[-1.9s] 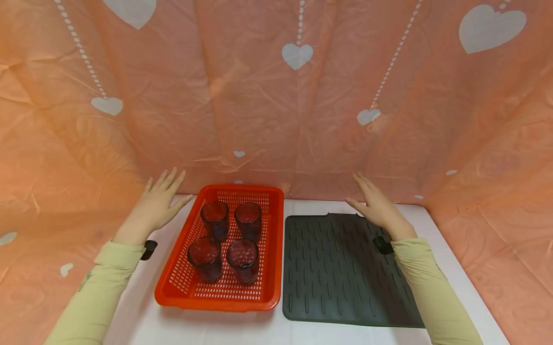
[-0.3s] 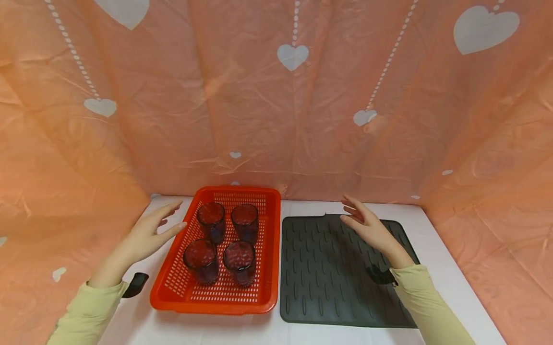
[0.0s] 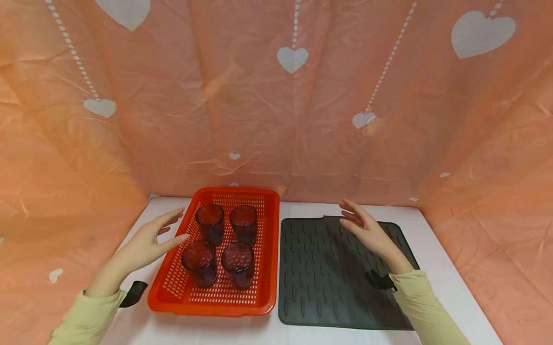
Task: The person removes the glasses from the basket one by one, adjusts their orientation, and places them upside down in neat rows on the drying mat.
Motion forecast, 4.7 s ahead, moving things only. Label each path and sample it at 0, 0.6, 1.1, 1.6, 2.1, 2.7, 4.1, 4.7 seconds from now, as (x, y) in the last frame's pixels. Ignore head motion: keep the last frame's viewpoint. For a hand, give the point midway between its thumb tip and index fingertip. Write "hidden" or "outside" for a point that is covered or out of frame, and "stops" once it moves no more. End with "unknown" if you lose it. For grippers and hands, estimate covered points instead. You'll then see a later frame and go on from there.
dark purple translucent glass: (200, 264) (200, 264) (200, 264) (201, 262) (202, 262) (202, 263) (184, 252) (187, 239)
left hand: (182, 223) (196, 246) (203, 254) (206, 253) (207, 256) (206, 259) (185, 247) (178, 234)
right hand: (338, 209) (340, 215) (340, 216) (339, 217) (339, 219) (339, 223) (335, 222) (336, 218)

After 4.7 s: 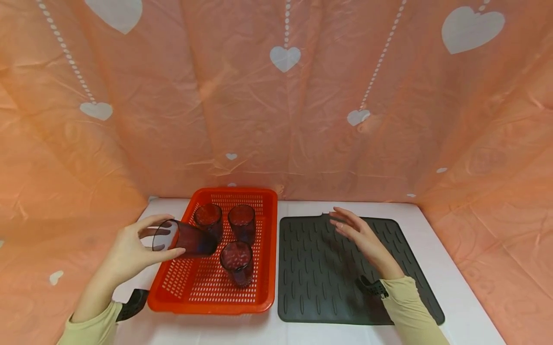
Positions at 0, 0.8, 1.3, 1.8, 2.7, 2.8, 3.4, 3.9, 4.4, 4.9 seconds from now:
dark purple translucent glass: (185, 239) (217, 223) (248, 224) (272, 225) (292, 222) (294, 222) (299, 219) (304, 219) stops
left hand: (176, 234) (197, 220) (223, 221) (244, 220) (266, 214) (268, 214) (273, 211) (279, 211) stops
right hand: (333, 216) (334, 214) (334, 213) (330, 210) (320, 207) (320, 206) (315, 207) (313, 210) (311, 216) (313, 215)

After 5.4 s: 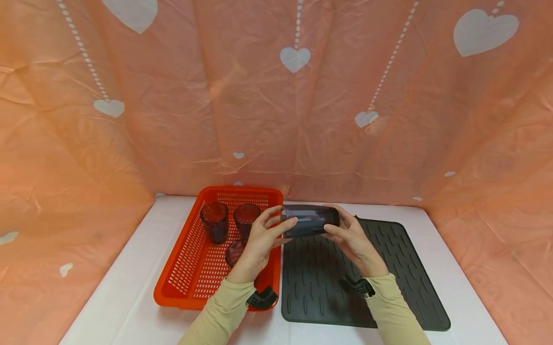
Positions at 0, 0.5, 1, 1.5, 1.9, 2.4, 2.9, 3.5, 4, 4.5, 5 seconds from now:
dark purple translucent glass: (310, 220) (316, 221) (324, 219) (337, 222) (350, 226) (363, 227) (377, 230) (394, 234) (409, 238) (416, 246) (416, 251)
left hand: (285, 213) (290, 217) (290, 222) (281, 226) (259, 222) (231, 220) (217, 226) (219, 234) (226, 242) (229, 245) (232, 246)
right hand: (320, 216) (328, 214) (335, 211) (350, 213) (362, 214) (374, 217) (388, 220) (405, 225) (417, 232) (422, 238) (422, 241)

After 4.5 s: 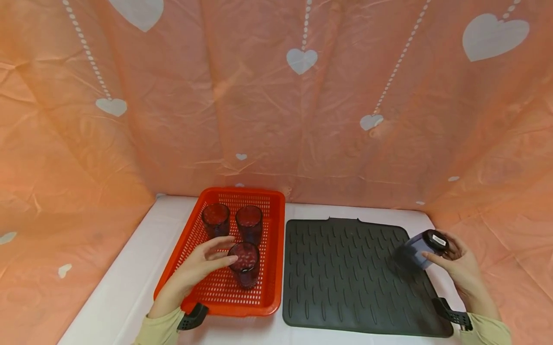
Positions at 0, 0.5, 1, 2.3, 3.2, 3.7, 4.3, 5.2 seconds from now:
left hand: (231, 248) (234, 248) (235, 250) (239, 250) (245, 259) (247, 253) (247, 260) (243, 261)

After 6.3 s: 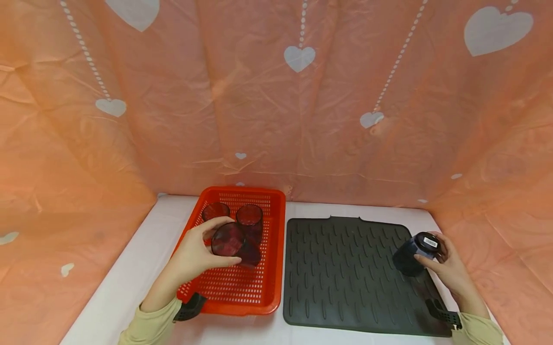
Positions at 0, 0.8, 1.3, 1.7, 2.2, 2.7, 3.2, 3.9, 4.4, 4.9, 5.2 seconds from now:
dark purple translucent glass: (236, 245) (252, 229) (265, 222) (275, 218) (290, 215) (298, 218) (297, 219) (302, 214) (304, 214) stops
left hand: (234, 241) (240, 222) (248, 213) (254, 209) (266, 207) (274, 209) (275, 210) (279, 207) (281, 207) (283, 208) (286, 208)
right hand: (419, 243) (419, 243) (419, 243) (419, 242) (418, 243) (419, 243) (417, 222) (380, 207) (352, 208) (332, 210) (325, 210)

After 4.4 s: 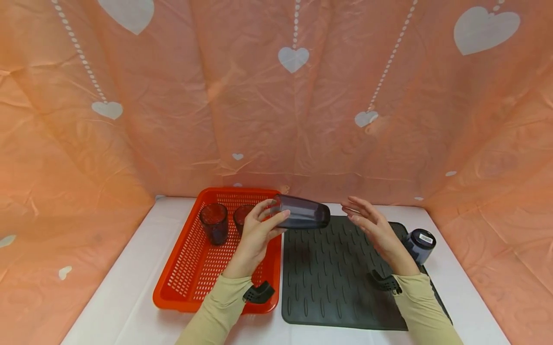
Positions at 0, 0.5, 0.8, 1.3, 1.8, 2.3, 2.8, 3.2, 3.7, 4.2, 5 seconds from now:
dark purple translucent glass: (301, 213) (303, 213) (305, 213) (307, 216) (315, 217) (322, 218) (327, 220) (336, 221) (355, 223) (371, 227) (385, 231)
left hand: (278, 206) (280, 207) (282, 207) (286, 210) (293, 213) (297, 218) (293, 222) (285, 221) (274, 220) (253, 216) (220, 212)
right hand: (348, 206) (329, 209) (322, 209) (319, 213) (328, 212) (337, 210) (343, 211) (351, 210) (367, 214) (382, 218) (392, 222)

